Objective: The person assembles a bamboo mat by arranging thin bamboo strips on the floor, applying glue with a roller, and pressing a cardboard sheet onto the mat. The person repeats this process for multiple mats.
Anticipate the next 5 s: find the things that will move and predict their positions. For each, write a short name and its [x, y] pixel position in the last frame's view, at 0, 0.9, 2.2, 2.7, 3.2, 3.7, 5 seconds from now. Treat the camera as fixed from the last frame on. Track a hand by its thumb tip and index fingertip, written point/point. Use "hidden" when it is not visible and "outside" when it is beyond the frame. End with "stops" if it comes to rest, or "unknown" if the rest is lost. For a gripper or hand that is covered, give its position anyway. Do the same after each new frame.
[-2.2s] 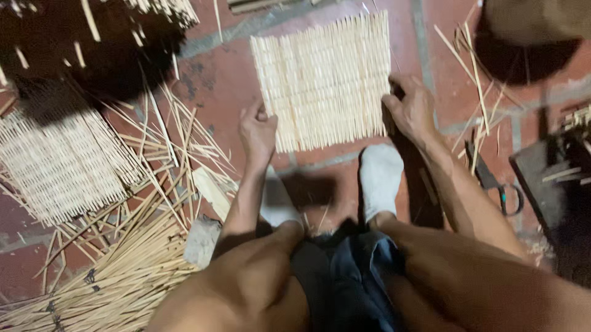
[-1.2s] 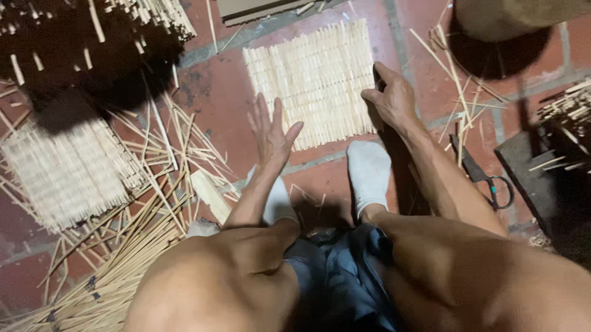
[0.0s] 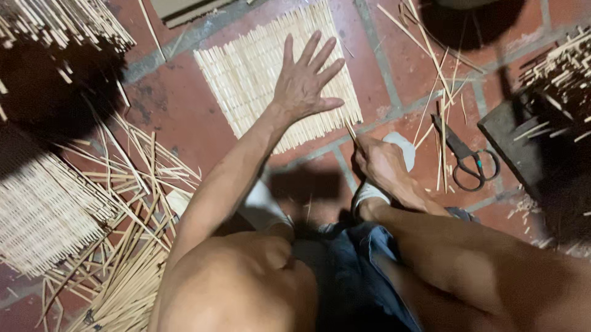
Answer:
short flat bamboo stick: [354, 136] [340, 137] [330, 134] [310, 140] [308, 140] [282, 141] [278, 147]
left hand: [342, 109]/[343, 62] [344, 96]/[347, 59] [324, 98]/[325, 51] [309, 97]/[299, 48] [304, 92]/[298, 45] [298, 96]/[296, 51] [295, 99]/[293, 56]
right hand: [359, 152]/[360, 146] [346, 147]/[349, 144] [337, 149]/[335, 138] [320, 154]/[318, 146] [319, 156]/[315, 149] [290, 156]/[294, 156] [286, 158]/[285, 152]

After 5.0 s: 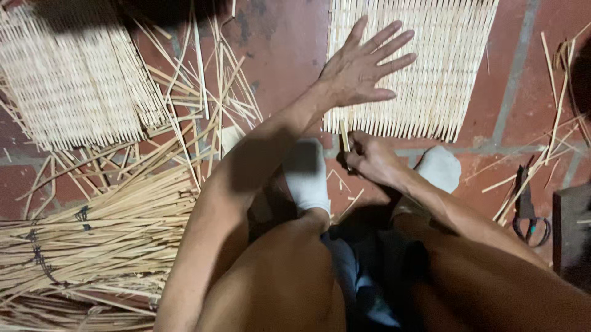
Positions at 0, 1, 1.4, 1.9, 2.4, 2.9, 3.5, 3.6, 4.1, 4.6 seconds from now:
short flat bamboo stick: [345, 140] [333, 139] [351, 150] [384, 153] [433, 158] [445, 166] outside outside outside outside
left hand: [392, 101]/[414, 56] [390, 99]/[413, 56] [387, 101]/[410, 57] [415, 107]/[437, 70] [437, 115]/[460, 79] [436, 116]/[458, 86] [444, 130]/[466, 81] [445, 130]/[464, 83] [447, 127]/[471, 76] [444, 124]/[458, 73]
right hand: [350, 155]/[350, 148] [331, 151]/[341, 154] [358, 169]/[358, 164] [385, 165]/[388, 162] [433, 172]/[435, 161] [445, 179]/[442, 155] outside outside outside outside

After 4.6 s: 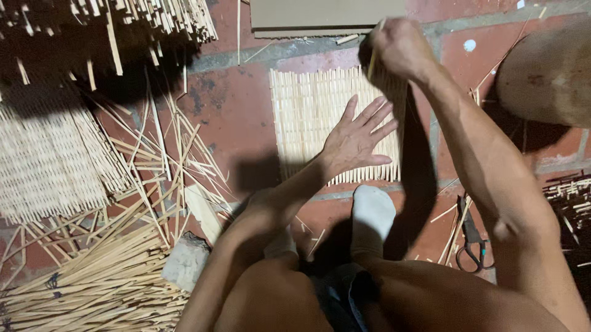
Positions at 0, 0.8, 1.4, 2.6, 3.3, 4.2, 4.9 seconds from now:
short flat bamboo stick: [375, 51] [362, 40] [355, 45] [307, 39] [334, 42] [351, 53] [379, 57]
left hand: [390, 163]/[395, 119] [384, 160]/[385, 112] [377, 164]/[381, 116] [350, 160]/[343, 120] [363, 166]/[360, 116] [372, 167]/[373, 121] [385, 170]/[391, 123]
right hand: [378, 30]/[377, 44] [365, 17]/[368, 36] [351, 19]/[359, 34] [302, 20]/[311, 37] [332, 22]/[336, 39] [351, 36]/[356, 50] [381, 35]/[384, 46]

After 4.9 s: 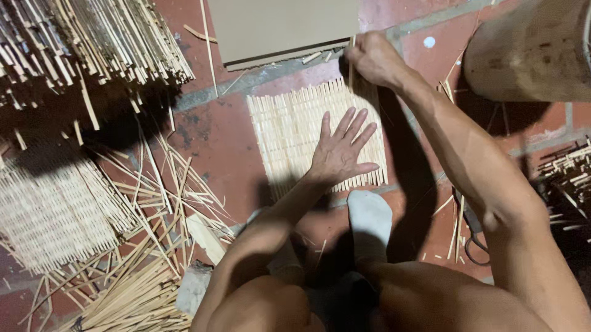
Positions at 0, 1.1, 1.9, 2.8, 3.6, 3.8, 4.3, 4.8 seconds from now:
short flat bamboo stick: [352, 63] [374, 53] hidden [434, 128] stops
left hand: [376, 169]/[373, 123] [376, 169]/[378, 127] [278, 178]/[258, 156] [272, 168]/[264, 156] [267, 173]/[261, 159] stops
right hand: [346, 43]/[351, 52] [371, 35]/[375, 50] [399, 102]/[404, 89] [468, 134]/[477, 122] outside outside outside outside

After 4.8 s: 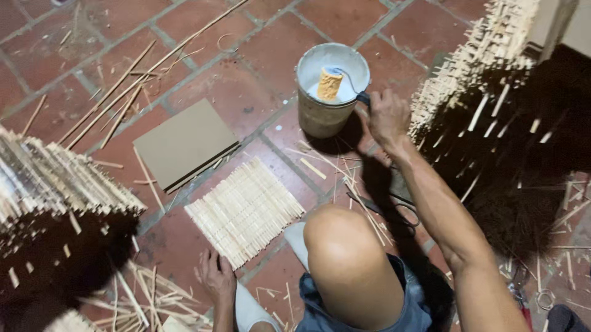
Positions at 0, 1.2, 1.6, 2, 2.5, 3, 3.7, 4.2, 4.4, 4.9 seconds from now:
glue roller with black handle: [345, 87] [296, 59] [187, 126] [231, 112] [217, 114] [197, 135] [223, 136] [172, 132] [209, 127] [213, 103]
right hand: [357, 107]/[373, 102] [325, 82]/[329, 85] [218, 125]/[216, 117] [253, 103]/[251, 96] [235, 101]/[231, 96] [221, 120]/[222, 116] [244, 139]/[247, 133] [193, 143]/[200, 138] [233, 128]/[236, 124] [229, 118]/[237, 121]

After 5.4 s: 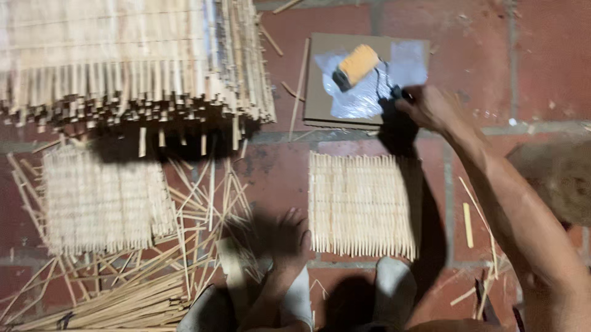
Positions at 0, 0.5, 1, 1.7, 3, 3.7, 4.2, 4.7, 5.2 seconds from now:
glue roller with black handle: [375, 76] [360, 44] [437, 40] [333, 45] [430, 75] [330, 80] [467, 101] [346, 97] [450, 111]
left hand: [307, 232]/[306, 219] [307, 232]/[306, 221] [308, 232]/[307, 220] [352, 229]/[349, 204] stops
right hand: [400, 104]/[405, 95] [396, 49]/[398, 35] [478, 39]/[486, 26] [363, 45]/[365, 30] [466, 78]/[474, 61] [365, 84]/[368, 67] [512, 112]/[523, 98] [383, 104]/[385, 84] [488, 117]/[493, 101]

